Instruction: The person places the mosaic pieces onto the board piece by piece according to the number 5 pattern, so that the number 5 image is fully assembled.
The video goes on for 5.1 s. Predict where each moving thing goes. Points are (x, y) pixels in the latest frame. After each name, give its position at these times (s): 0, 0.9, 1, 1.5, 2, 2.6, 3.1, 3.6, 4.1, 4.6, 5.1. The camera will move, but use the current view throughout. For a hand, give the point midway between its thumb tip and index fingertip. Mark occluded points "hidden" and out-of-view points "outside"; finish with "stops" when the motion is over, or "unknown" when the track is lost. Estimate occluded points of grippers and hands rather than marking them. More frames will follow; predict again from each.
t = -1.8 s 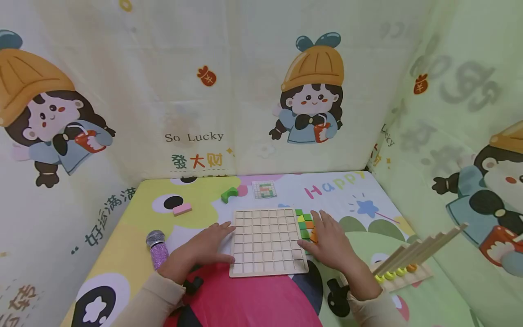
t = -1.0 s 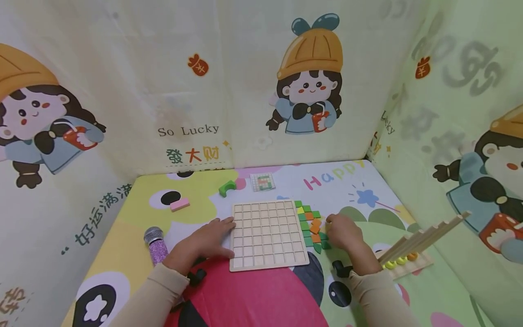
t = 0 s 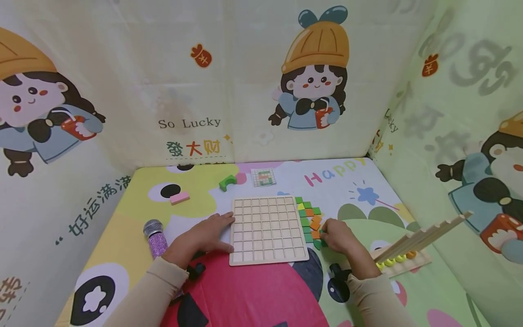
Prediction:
dark green quarter-circle tile: (323, 234) (323, 237) (323, 236) (312, 224) (273, 216) (255, 209) stops
right hand: (323, 239) (324, 244) (324, 243) (312, 227) (275, 215) (256, 209) (252, 211) (257, 213) (296, 213) (311, 215) (310, 215)

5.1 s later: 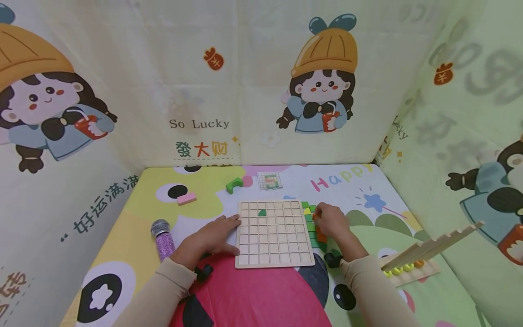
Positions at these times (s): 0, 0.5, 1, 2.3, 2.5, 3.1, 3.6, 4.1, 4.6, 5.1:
orange square tile: (315, 215) (302, 212) (273, 215) (263, 220) stops
orange square tile: (324, 223) (324, 223) (324, 223) (324, 223) (324, 223) (324, 223) (324, 224) (322, 223) (306, 219) (274, 224)
right hand: (317, 219) (301, 212) (273, 216) (261, 220) (268, 222) (321, 222) (328, 227) (328, 227) (308, 222) (276, 226)

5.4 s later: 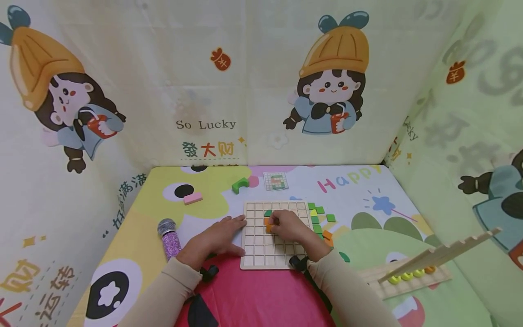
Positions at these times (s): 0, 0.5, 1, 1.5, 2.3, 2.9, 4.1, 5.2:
orange square tile: (328, 234) (328, 234) (328, 234) (328, 233) (328, 231) (327, 233) (287, 232) (277, 230)
right hand: (271, 230) (269, 231) (273, 230) (299, 234) (328, 235) (330, 237) (289, 232) (277, 231)

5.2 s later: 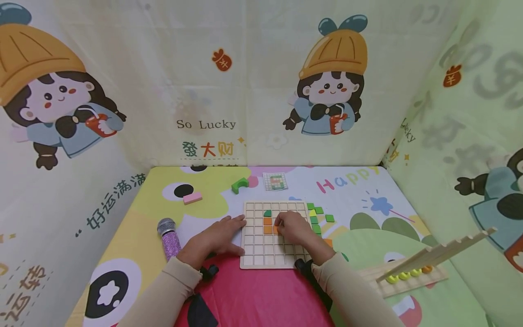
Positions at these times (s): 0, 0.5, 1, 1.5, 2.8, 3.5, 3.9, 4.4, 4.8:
orange square tile: (328, 242) (328, 242) (327, 241) (327, 241) (327, 232) (292, 229) (286, 229) stops
right hand: (276, 231) (287, 232) (316, 238) (328, 243) (327, 236) (294, 229) (287, 230) stops

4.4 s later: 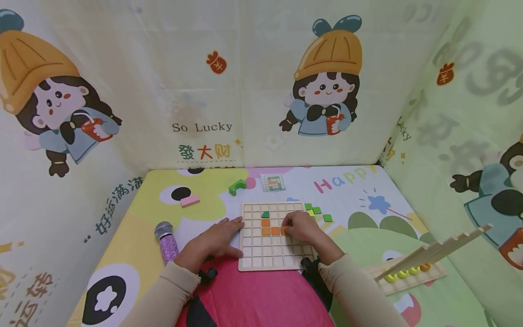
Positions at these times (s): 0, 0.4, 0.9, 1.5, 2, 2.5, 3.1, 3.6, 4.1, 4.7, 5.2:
light green square tile: (308, 206) (308, 206) (308, 206) (309, 205) (309, 206) (307, 204) (278, 213) stops
right hand: (284, 231) (282, 232) (300, 211) (309, 206) (311, 208) (308, 205) (279, 213) (274, 214) (274, 213) (298, 211) (318, 213)

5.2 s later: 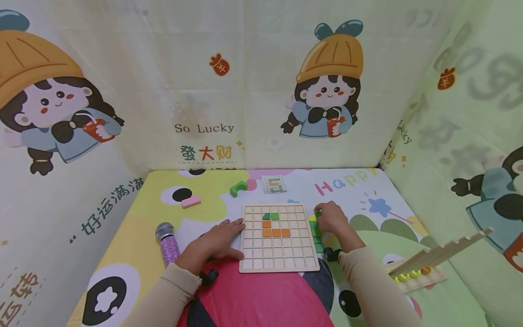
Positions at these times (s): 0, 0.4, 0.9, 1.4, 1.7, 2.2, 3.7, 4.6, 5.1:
light green square tile: (318, 213) (319, 213) (322, 211) (314, 212) (301, 214) (286, 216) stops
right hand: (318, 216) (320, 217) (322, 218) (315, 213) (302, 215) (287, 215) (310, 214) (332, 228) (330, 225)

